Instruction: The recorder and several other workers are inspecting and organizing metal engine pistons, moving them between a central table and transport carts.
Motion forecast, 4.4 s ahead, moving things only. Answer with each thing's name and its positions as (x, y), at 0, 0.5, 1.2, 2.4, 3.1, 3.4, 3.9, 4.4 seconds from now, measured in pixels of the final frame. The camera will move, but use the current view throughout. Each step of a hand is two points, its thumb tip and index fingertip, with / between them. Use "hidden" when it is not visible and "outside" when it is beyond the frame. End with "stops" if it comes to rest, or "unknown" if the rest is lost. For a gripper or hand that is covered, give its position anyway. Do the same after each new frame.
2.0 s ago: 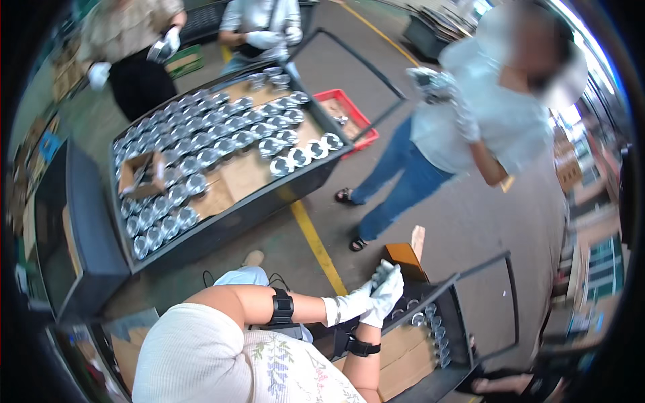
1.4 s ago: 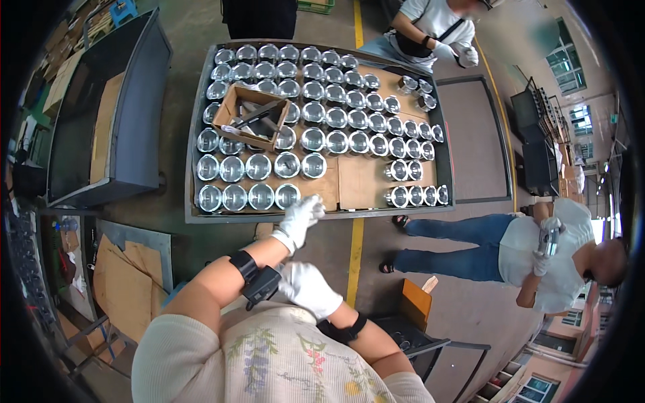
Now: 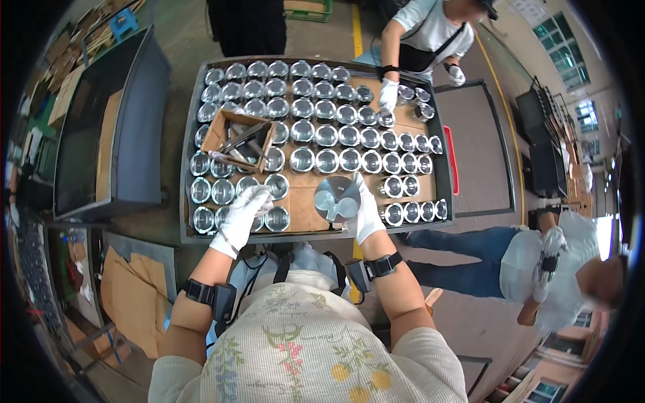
silver metal piston: (338, 198) (322, 208) (296, 198) (318, 206) (325, 205) (327, 200) (324, 218) (326, 216)
left hand: (263, 196)/(268, 191) (315, 246)/(312, 176) (300, 238)/(289, 170) (316, 243)/(280, 146) (321, 235)/(309, 166) (301, 224)/(277, 161) (261, 236)/(234, 209) (251, 240)/(233, 223)
right hand: (357, 173)/(337, 179) (349, 162)/(343, 178) (336, 160)/(306, 152) (371, 152)/(305, 146) (356, 173)/(335, 177) (334, 197)/(336, 203) (329, 214)/(331, 218) (275, 216)/(280, 217)

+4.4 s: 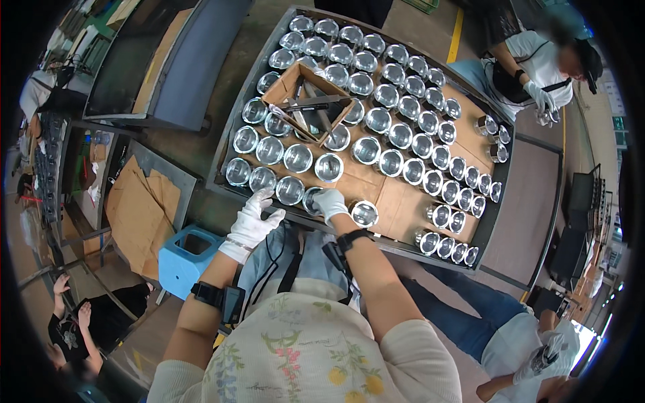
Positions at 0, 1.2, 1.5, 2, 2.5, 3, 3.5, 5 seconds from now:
silver metal piston: (314, 200) (370, 238) (366, 269) (372, 284) (377, 281) (374, 263) (360, 286) (372, 187)
left hand: (280, 215)/(268, 190) (329, 227)/(336, 185) (347, 276)/(365, 207) (337, 272)/(353, 208) (346, 288)/(373, 199) (354, 261)/(375, 228) (351, 285)/(362, 220) (295, 215)/(282, 167)
right hand: (313, 193)/(318, 196) (400, 190)/(372, 187) (416, 198)/(389, 198) (413, 205)/(383, 204) (414, 219)/(376, 184) (405, 211)/(369, 191) (428, 212)/(374, 177) (378, 188)/(378, 191)

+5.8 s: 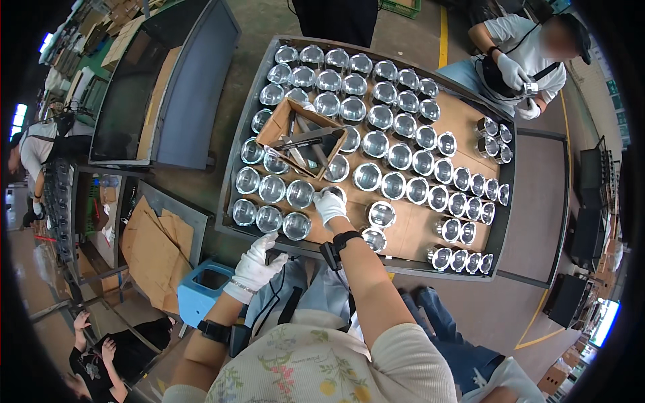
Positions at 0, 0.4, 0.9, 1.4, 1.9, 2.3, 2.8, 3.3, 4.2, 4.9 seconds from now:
silver metal piston: (373, 240) (373, 240) (373, 240) (373, 240) (373, 240) (373, 240) (373, 240) (373, 240) (373, 240) (360, 240)
silver metal piston: (334, 196) (348, 218) (354, 273) (336, 366) (305, 372) (332, 374) outside outside (341, 267) (301, 258)
left hand: (285, 259)/(273, 235) (288, 241)/(285, 219) (319, 248)/(323, 200) (327, 296)/(339, 223) (330, 279)/(326, 232) (329, 275)/(331, 221) (345, 294)/(354, 290) (334, 341)/(337, 251) (317, 248)/(330, 233) (288, 249)/(292, 239)
right hand: (314, 194)/(322, 196) (361, 201)/(372, 193) (390, 197)/(359, 195) (391, 226)/(374, 227) (382, 225)/(354, 197) (396, 220)/(358, 210) (414, 225)/(359, 209) (437, 216)/(352, 193) (363, 229)/(336, 231) (364, 225)/(371, 223)

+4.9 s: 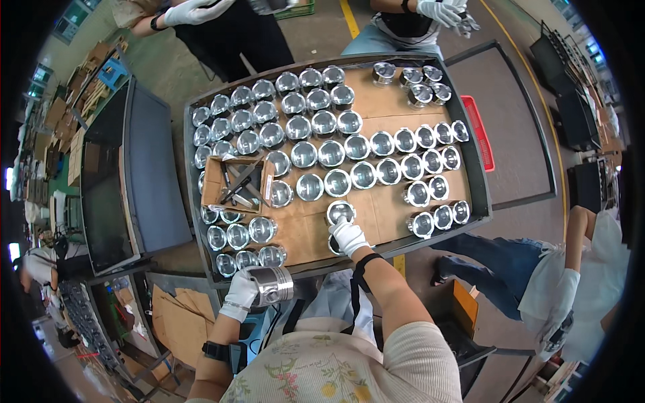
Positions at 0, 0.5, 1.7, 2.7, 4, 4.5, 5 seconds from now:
silver metal piston: (339, 243) (341, 289) outside (434, 376) (440, 384) stops
silver metal piston: (341, 214) (374, 268) outside (435, 389) stops
silver metal piston: (270, 285) (273, 286) outside (477, 394) outside (436, 399) outside
left hand: (267, 280)/(267, 271) (263, 245)/(274, 251) (452, 367)/(450, 367) (467, 366)/(464, 363) (471, 376)/(478, 373) (471, 377)/(478, 372) (472, 385)/(483, 378)
right hand: (334, 228)/(341, 223) (349, 281)/(348, 269) outside (433, 380)/(433, 377) (424, 402)/(425, 400) (425, 392)/(418, 388) (432, 390)/(429, 385)

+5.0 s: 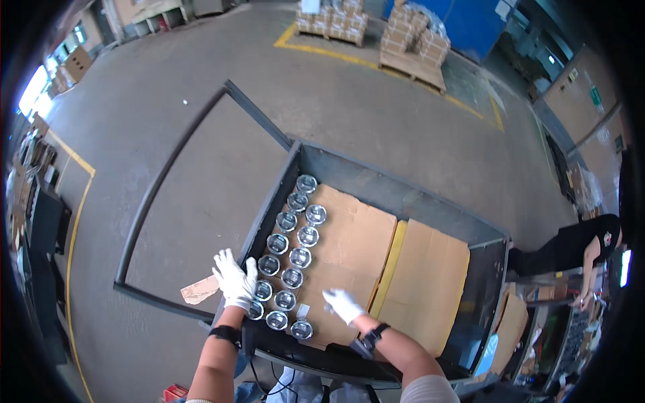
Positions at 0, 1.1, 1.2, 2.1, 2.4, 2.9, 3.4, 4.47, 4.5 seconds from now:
left hand: (251, 262)/(225, 251) outside outside outside outside outside unknown
right hand: (323, 294)/(324, 299) outside outside outside outside outside unknown

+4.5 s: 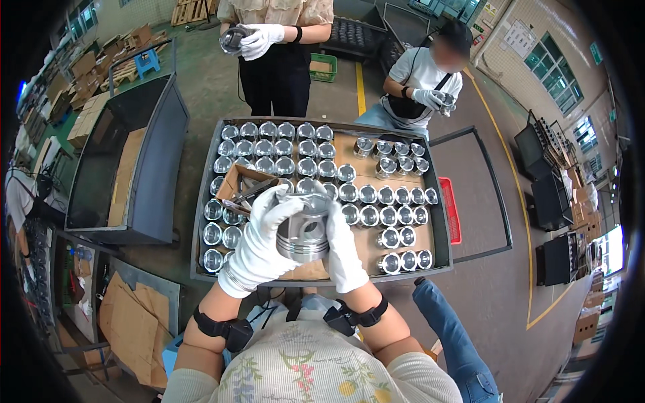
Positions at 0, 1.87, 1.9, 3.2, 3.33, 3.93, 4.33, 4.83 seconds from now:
silver metal piston: (303, 228) (302, 254) (303, 255) (303, 269) stops
silver metal piston: (305, 213) (305, 213) (305, 213) (300, 217) (309, 221) (320, 228) (315, 240) (296, 219)
left hand: (307, 253)/(298, 202) (306, 278)/(290, 225) (305, 280)/(289, 228) (273, 305)/(263, 292) (272, 298)/(264, 287) (306, 260)/(297, 222) (317, 268)/(312, 220) (303, 248)/(292, 195)
right hand: (330, 205)/(316, 193) (313, 251)/(316, 253) (313, 253)/(315, 255) (303, 207)/(306, 216) (314, 210)/(314, 220) (333, 202)/(322, 206) (333, 205)/(337, 223) (320, 202)/(316, 192)

